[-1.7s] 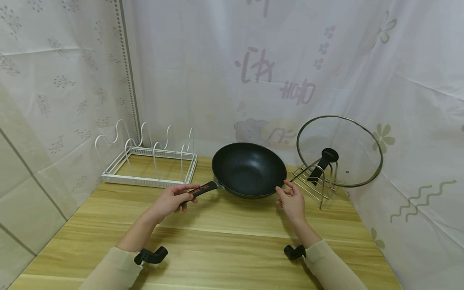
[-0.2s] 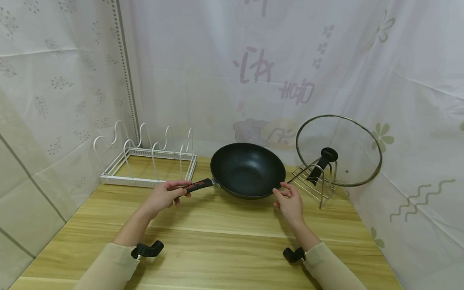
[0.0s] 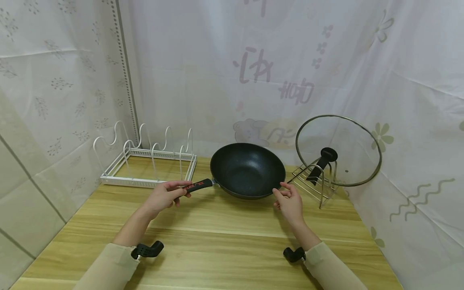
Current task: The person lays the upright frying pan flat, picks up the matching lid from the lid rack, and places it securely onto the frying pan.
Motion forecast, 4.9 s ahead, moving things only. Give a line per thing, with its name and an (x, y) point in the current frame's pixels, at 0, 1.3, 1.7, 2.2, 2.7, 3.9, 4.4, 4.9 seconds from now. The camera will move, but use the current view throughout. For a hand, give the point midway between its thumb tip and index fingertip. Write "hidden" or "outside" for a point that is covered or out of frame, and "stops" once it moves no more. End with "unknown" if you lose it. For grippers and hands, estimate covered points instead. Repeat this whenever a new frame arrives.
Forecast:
right hand: (272, 187) (284, 175) (308, 161) (326, 159) (324, 166) (310, 159) stops

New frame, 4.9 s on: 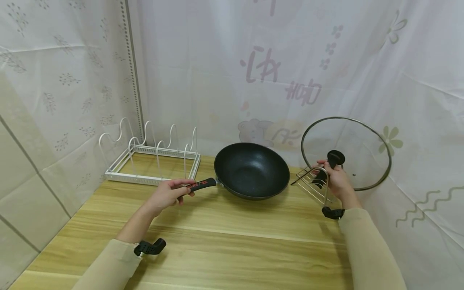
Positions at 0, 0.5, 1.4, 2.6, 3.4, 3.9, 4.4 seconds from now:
glass lid with black handle: (347, 154) (350, 151) (361, 143) (377, 126) (365, 111) (344, 111) (326, 116)
right hand: (317, 163) (320, 160) (330, 153) (338, 141) (327, 132) (312, 132) (299, 133)

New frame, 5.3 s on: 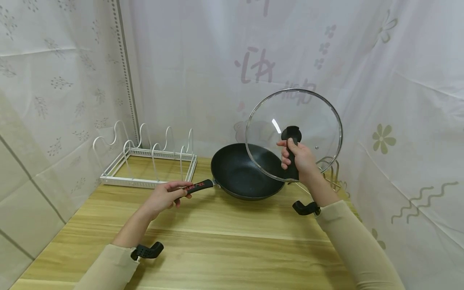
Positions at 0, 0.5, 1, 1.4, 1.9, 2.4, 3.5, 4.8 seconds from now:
glass lid with black handle: (294, 135) (281, 143) (272, 148) (268, 151) (264, 155) (261, 158) (254, 166) (249, 169)
right hand: (278, 140) (269, 141) (262, 143) (259, 145) (255, 147) (252, 148) (245, 152) (240, 153)

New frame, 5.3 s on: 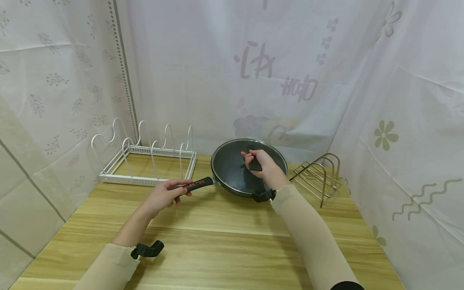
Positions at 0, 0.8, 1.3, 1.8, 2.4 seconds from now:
right hand: (240, 151) (240, 151) (244, 151) (240, 157) (244, 166)

